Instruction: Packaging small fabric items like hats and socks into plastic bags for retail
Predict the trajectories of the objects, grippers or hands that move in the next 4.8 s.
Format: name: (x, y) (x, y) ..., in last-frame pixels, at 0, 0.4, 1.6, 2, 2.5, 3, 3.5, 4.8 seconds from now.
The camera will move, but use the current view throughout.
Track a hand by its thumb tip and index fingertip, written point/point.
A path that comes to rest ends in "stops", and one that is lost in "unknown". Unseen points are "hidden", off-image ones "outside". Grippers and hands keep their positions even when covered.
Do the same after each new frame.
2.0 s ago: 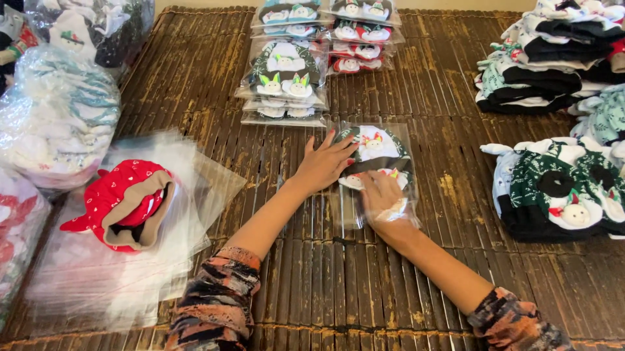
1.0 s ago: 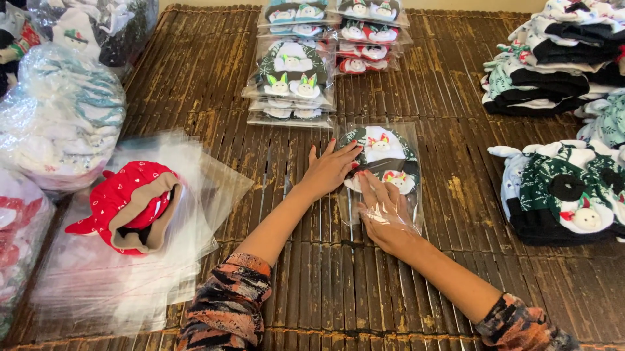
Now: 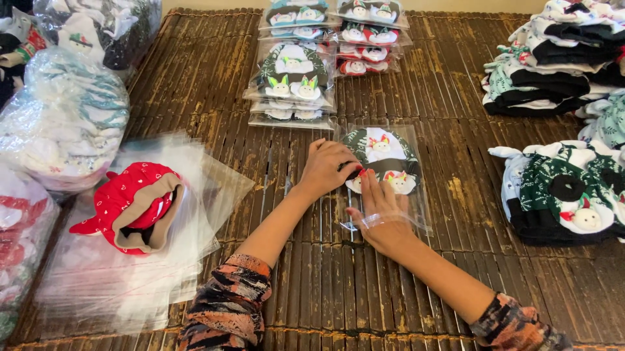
bagged green hat and booties set: (382, 167) (379, 166) (381, 168) (379, 168) (382, 166) (384, 160) (381, 173) (292, 60)
left hand: (357, 164)/(355, 162) (367, 168)/(371, 152) (363, 178)/(373, 161) (382, 190)/(392, 176) (345, 184)/(326, 155) (344, 172)/(332, 141) (336, 197)/(326, 165) (250, 76)/(257, 72)
right hand: (346, 208)/(364, 175) (348, 208)/(373, 176) (373, 254)/(373, 228) (416, 200)/(412, 187) (428, 187)/(430, 196) (439, 175)/(435, 177) (431, 207)/(428, 201) (323, 81)/(326, 64)

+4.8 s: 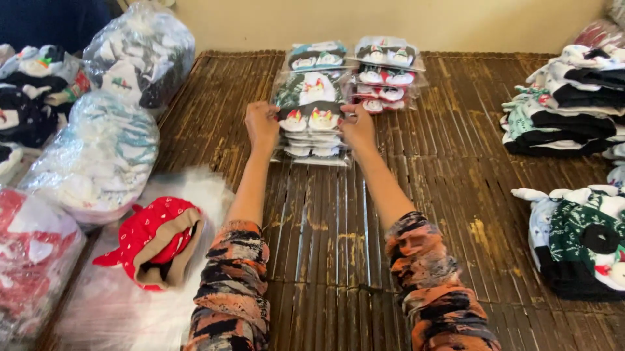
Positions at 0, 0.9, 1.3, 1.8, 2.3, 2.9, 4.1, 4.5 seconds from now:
green patterned baby hat with white ears: (596, 237) (596, 237) outside (398, 237) (387, 227) (379, 236) stops
green bootie with bunny face: (607, 253) hidden hidden (379, 237) (375, 255) (363, 247) (365, 253) (383, 224)
green bootie with bunny face: hidden hidden hidden hidden (407, 235) (404, 240) (452, 235) (452, 235)
left hand: (270, 116)/(276, 113) (358, 233)/(366, 215) (368, 250)/(376, 240) (351, 206)/(380, 219) (374, 254)/(362, 211) (344, 219)/(329, 193) (356, 249)/(345, 224) (363, 213)/(349, 192)
right hand: (339, 120)/(342, 105) (554, 256)/(595, 209) outside (391, 255)/(392, 223) (409, 226)/(416, 217) (396, 257)/(392, 234) (372, 261)/(373, 234) (380, 227)/(397, 212)

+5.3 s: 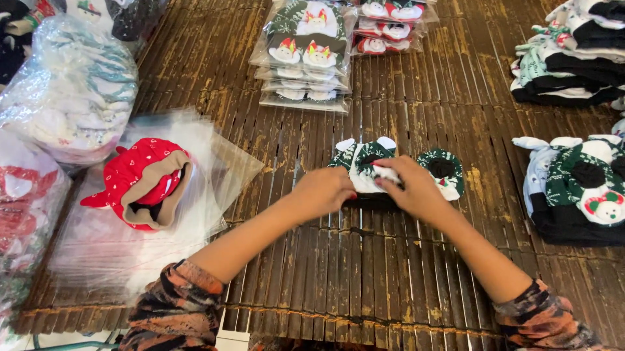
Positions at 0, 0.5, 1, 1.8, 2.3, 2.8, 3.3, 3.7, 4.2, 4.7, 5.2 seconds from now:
green bootie with bunny face: (377, 168) (362, 189) (351, 201) (353, 205) (352, 206) (356, 206) (349, 205) (351, 205) (355, 208) (359, 212) (359, 212)
green bootie with bunny face: (440, 174) (440, 174) (440, 174) (440, 174) (440, 174) (440, 174) (440, 174) (440, 174) (441, 174) (455, 167) (377, 205)
left hand: (348, 191)/(347, 190) (351, 170)/(351, 167) (350, 184)/(353, 179) (337, 205)/(336, 199) (336, 200)/(334, 197) (342, 196)/(344, 177) (334, 194)/(339, 176) (331, 189)/(337, 177) (375, 200)/(376, 191) (378, 184)/(377, 182) (382, 173)/(382, 168)
right hand: (384, 186)/(375, 168) (362, 206)/(352, 192) (353, 217)/(350, 193) (362, 205)/(363, 192) (364, 198)/(365, 194) (370, 193)/(368, 188) (351, 226)/(345, 206) (368, 215)/(356, 189) (433, 205)/(433, 180) (457, 174)/(459, 156) (378, 224)/(376, 215)

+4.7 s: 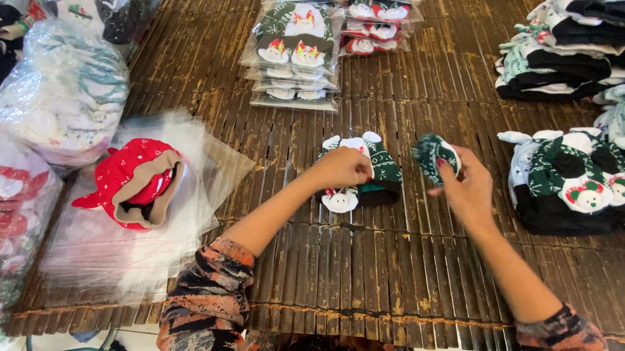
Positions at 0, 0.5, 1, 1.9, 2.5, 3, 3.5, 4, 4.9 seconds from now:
green bootie with bunny face: (436, 160) (363, 200) (373, 200) (378, 202) (378, 202) (375, 197) stops
left hand: (364, 180)/(364, 178) (367, 169)/(368, 164) (365, 187)/(365, 185) (359, 194)/(367, 189) (365, 193)/(367, 185) (345, 173)/(347, 167) (330, 202)/(327, 192) (331, 194)/(330, 191) (328, 185)/(324, 166)
right hand: (440, 167)/(441, 150) (365, 219)/(363, 210) (395, 222)/(374, 196) (389, 195)/(385, 192) (388, 194)/(385, 174) (392, 176)/(393, 163) (352, 197)/(355, 192) (349, 200)/(352, 197) (356, 194)/(341, 187)

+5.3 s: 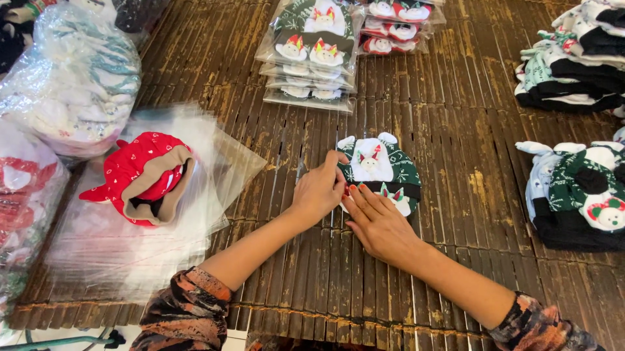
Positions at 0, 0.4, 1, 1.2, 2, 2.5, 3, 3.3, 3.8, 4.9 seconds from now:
green patterned baby hat with white ears: (375, 166) (375, 166) (375, 166) (375, 166) (375, 166) (375, 166) (379, 162) (374, 163) (376, 163) (491, 183)
green bootie with bunny face: (350, 200) (355, 199) (355, 199) (355, 199) (355, 199) (355, 199) (355, 199) (358, 198) (361, 194) hidden
clear plastic bag: (222, 172) (226, 173) (234, 174) (286, 172) (367, 139) (366, 137) (357, 137) (353, 136) (359, 121) (363, 136)
left hand: (341, 186)/(343, 165) (259, 159)/(258, 151) (252, 120)/(245, 120) (305, 102)/(300, 98) (356, 177)/(366, 167) (363, 160)/(358, 154) (354, 156)/(350, 156) (353, 153)/(350, 155) (354, 139)/(355, 135) (406, 160)/(401, 158)
right hand: (347, 219)/(343, 194) (348, 220)/(344, 193) (352, 211)/(347, 191) (329, 210)/(342, 152) (396, 156)/(398, 170) (429, 169)/(435, 181) (394, 170)/(408, 155) (363, 193)/(376, 172) (351, 199)/(367, 167) (503, 224)/(498, 201)

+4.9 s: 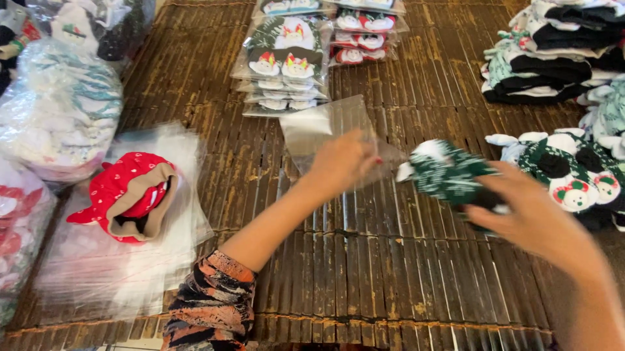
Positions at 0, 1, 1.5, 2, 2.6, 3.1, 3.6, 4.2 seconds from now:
green patterned baby hat with white ears: (449, 174) (403, 177) (388, 171) (375, 179) (371, 178) (362, 167) stops
green bootie with bunny face: hidden hidden hidden (366, 224) (365, 222) (350, 205) stops
green bootie with bunny face: hidden hidden hidden (399, 214) (398, 216) (386, 201) (387, 200) (392, 202)
clear plastic bag: (334, 139) (349, 136) (351, 136) (347, 148) (355, 152) (352, 144) (358, 155) (356, 152)
left hand: (377, 159)/(374, 157) (381, 162)/(390, 152) (398, 178)/(402, 157) (383, 190)/(397, 178) (355, 230)/(352, 189) (347, 221)/(344, 183) (343, 214)/(344, 196) (350, 194)/(353, 169)
right hand: (471, 213)/(465, 191) (410, 210)/(415, 192) (384, 210)/(395, 185) (395, 205)/(420, 178) (415, 212)/(402, 172) (398, 224)/(394, 172) (399, 213)/(402, 181) (372, 219)/(357, 195)

